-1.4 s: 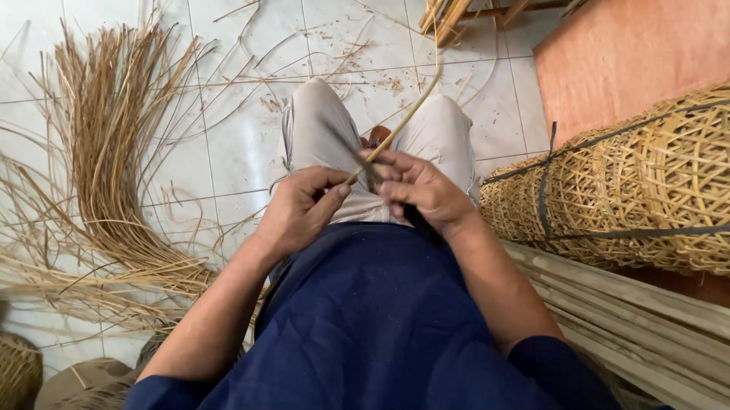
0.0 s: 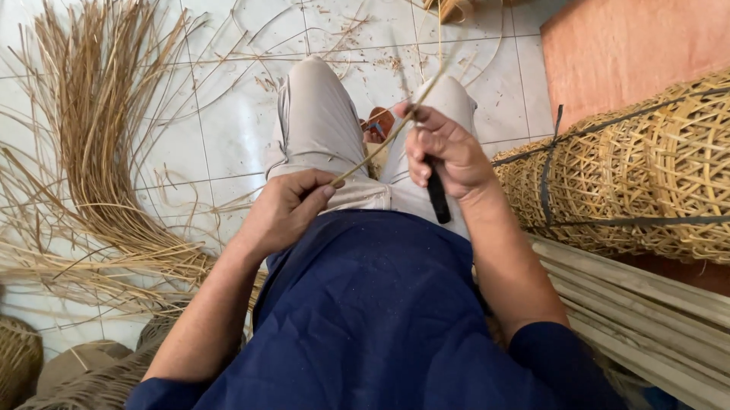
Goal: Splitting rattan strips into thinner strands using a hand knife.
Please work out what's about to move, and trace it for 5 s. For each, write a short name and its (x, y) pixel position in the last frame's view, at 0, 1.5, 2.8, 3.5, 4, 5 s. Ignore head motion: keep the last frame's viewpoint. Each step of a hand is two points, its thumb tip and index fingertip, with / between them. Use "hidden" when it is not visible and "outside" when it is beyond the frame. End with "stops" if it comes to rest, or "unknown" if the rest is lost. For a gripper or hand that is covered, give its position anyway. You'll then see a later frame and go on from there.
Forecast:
black-handled knife: (424, 154) (374, 179) (377, 181) (365, 183) (355, 188) (351, 184)
long thin rattan strip: (406, 118) (416, 107) (401, 102) (403, 98) (395, 90) (377, 99)
left hand: (330, 190)/(343, 186) (342, 191)/(351, 190) (343, 197)/(354, 184) (344, 201)/(353, 187) (352, 189)/(355, 194) (342, 185)/(348, 194)
right hand: (420, 135)/(402, 107) (379, 186)/(360, 149) (380, 185)/(362, 148) (371, 194)/(355, 154) (361, 198)/(347, 155) (350, 194)/(350, 163)

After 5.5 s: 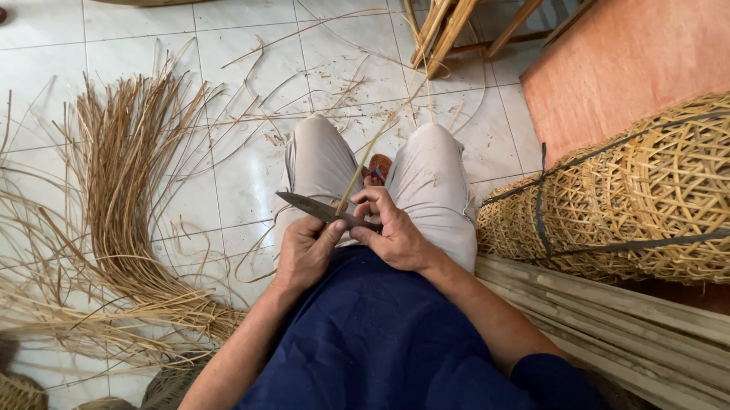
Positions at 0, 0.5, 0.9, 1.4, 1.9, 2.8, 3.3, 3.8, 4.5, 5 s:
black-handled knife: (348, 220) (353, 229) (448, 162) (394, 189) (383, 208) (357, 221) (361, 212) (351, 228) (353, 216) (385, 191)
long thin rattan strip: (370, 148) (386, 153) (377, 146) (379, 149) (384, 153) (381, 148) (368, 149) (379, 156) (376, 146) (405, 150)
left hand: (349, 217)/(341, 240) (339, 231)/(337, 248) (315, 233)/(323, 229) (334, 219)/(340, 216) (345, 215)/(355, 209) (352, 219)/(354, 228) (337, 218)/(349, 214) (342, 222)/(348, 238) (342, 220)/(350, 230) (337, 228)/(341, 228)
right hand: (352, 228)/(352, 194) (359, 237)/(343, 215) (445, 152)/(444, 121) (399, 196)/(384, 159) (387, 210)/(365, 173) (366, 232)/(352, 195) (361, 224)/(360, 186) (356, 240)/(342, 196) (355, 229)/(346, 184) (386, 196)/(371, 171)

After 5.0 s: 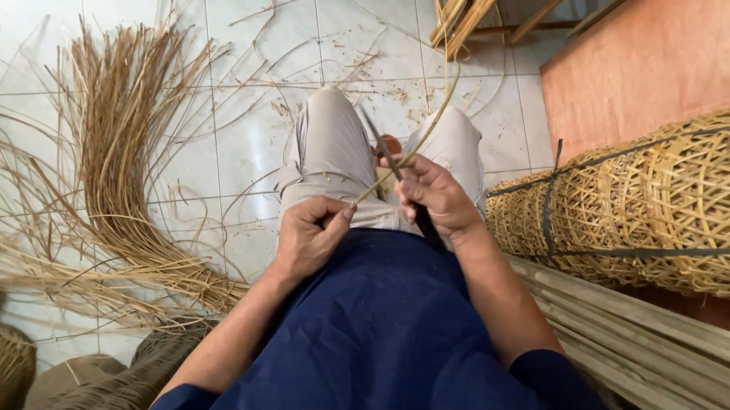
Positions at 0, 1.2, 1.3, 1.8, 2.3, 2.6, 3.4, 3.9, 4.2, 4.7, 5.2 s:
black-handled knife: (399, 178) (447, 157) (440, 173) (408, 197) (382, 208) (383, 197) (383, 192) (372, 205) (371, 203) (364, 200) (372, 200)
long thin rattan strip: (424, 137) (426, 147) (423, 146) (402, 150) (409, 171) (411, 151) (413, 135) (405, 144) (404, 135) (401, 131) (407, 153)
left hand: (348, 212)/(352, 213) (344, 203)/(351, 205) (342, 201)/(349, 204) (353, 202)/(355, 212) (367, 207)/(365, 215) (362, 206)/(366, 214) (359, 200)/(369, 206) (366, 207)/(371, 207) (365, 203)/(363, 215) (361, 201)/(359, 217) (366, 207)/(362, 205)
right hand: (400, 183)/(386, 156) (448, 159)/(434, 132) (436, 168)/(422, 135) (404, 200)/(387, 163) (388, 216)/(377, 201) (393, 209)/(375, 173) (394, 210)/(378, 161) (377, 220)/(371, 167) (371, 217)/(376, 192) (368, 214)/(359, 186) (380, 213)/(371, 184)

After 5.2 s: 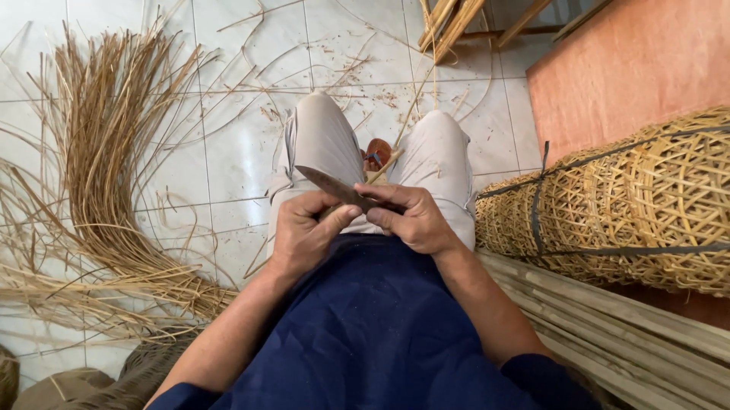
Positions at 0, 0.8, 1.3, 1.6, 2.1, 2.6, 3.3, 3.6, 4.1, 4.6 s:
black-handled knife: (362, 202) (369, 202) (368, 204) (365, 209) (382, 203) (371, 217) (374, 203) (374, 204) (363, 210) (373, 194)
long thin rattan strip: (396, 155) (389, 122) (391, 127) (399, 135) (399, 138) (423, 174) (400, 134) (401, 143) (406, 153) (398, 148)
left hand: (356, 209)/(352, 207) (353, 192)/(363, 207) (358, 200)/(358, 208) (361, 208)/(359, 215) (341, 196)/(347, 201) (360, 214)/(360, 220) (352, 213)/(363, 201) (361, 220)/(364, 207) (366, 218)/(362, 213) (353, 205)/(352, 209)
right hand: (370, 215)/(360, 186) (375, 218)/(375, 160) (374, 220)/(374, 168) (372, 224)/(367, 176) (389, 217)/(376, 182) (378, 225)/(361, 195) (381, 215)/(369, 175) (382, 217)/(370, 175) (373, 224)/(360, 184) (374, 208)/(368, 179)

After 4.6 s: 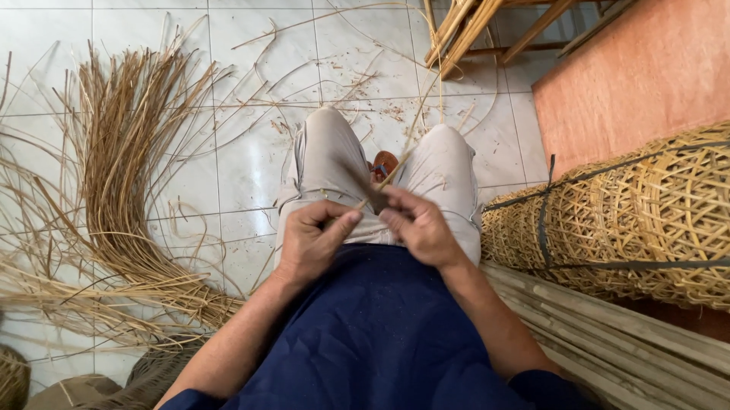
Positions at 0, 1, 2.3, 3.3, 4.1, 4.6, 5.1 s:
black-handled knife: (379, 202) (429, 190) (439, 189) (404, 198) (381, 206) (375, 207) (374, 213)
long thin rattan strip: (404, 157) (404, 171) (434, 152) (458, 146) (440, 141) (426, 136) (434, 137)
left hand: (359, 213)/(358, 216) (345, 214)/(349, 209) (339, 220)/(345, 222) (362, 221)/(364, 213) (384, 211)/(386, 215) (374, 211)/(374, 217) (378, 221)/(384, 213)
right hand: (380, 215)/(374, 188) (420, 181)/(412, 160) (434, 184)/(426, 146) (406, 205)/(397, 174) (384, 218)/(378, 179) (376, 218)/(373, 184) (373, 225)/(367, 180)

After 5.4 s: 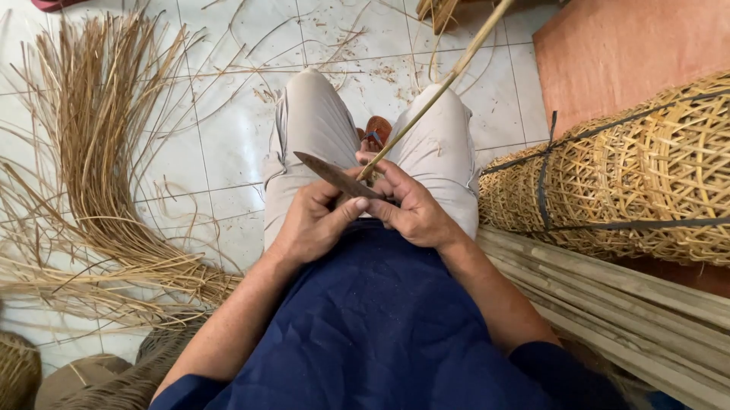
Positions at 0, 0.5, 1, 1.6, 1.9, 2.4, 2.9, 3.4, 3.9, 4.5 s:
black-handled knife: (365, 191) (360, 190) (363, 188) (359, 190) (353, 192) (500, 130) (435, 164) (362, 186) stops
long thin rattan strip: (431, 100) (407, 102) (420, 110) (422, 102) (420, 108) (432, 104) (388, 103) (459, 118) (430, 102) (434, 119)
left hand: (370, 203)/(374, 186) (364, 197)/(367, 198) (365, 193)/(360, 200) (362, 200)/(371, 197) (362, 202)/(364, 200) (344, 183)/(352, 176) (333, 173)/(343, 169) (355, 183)/(358, 201) (360, 188)/(364, 195) (357, 190)/(354, 194)
right hand: (366, 206)/(358, 154) (363, 205)/(362, 159) (360, 199)/(372, 173) (363, 204)/(364, 167) (363, 205)/(349, 176) (508, 111)/(518, 92) (431, 157)/(429, 111) (365, 197)/(354, 157) (360, 195)/(356, 157) (361, 196)/(364, 178)

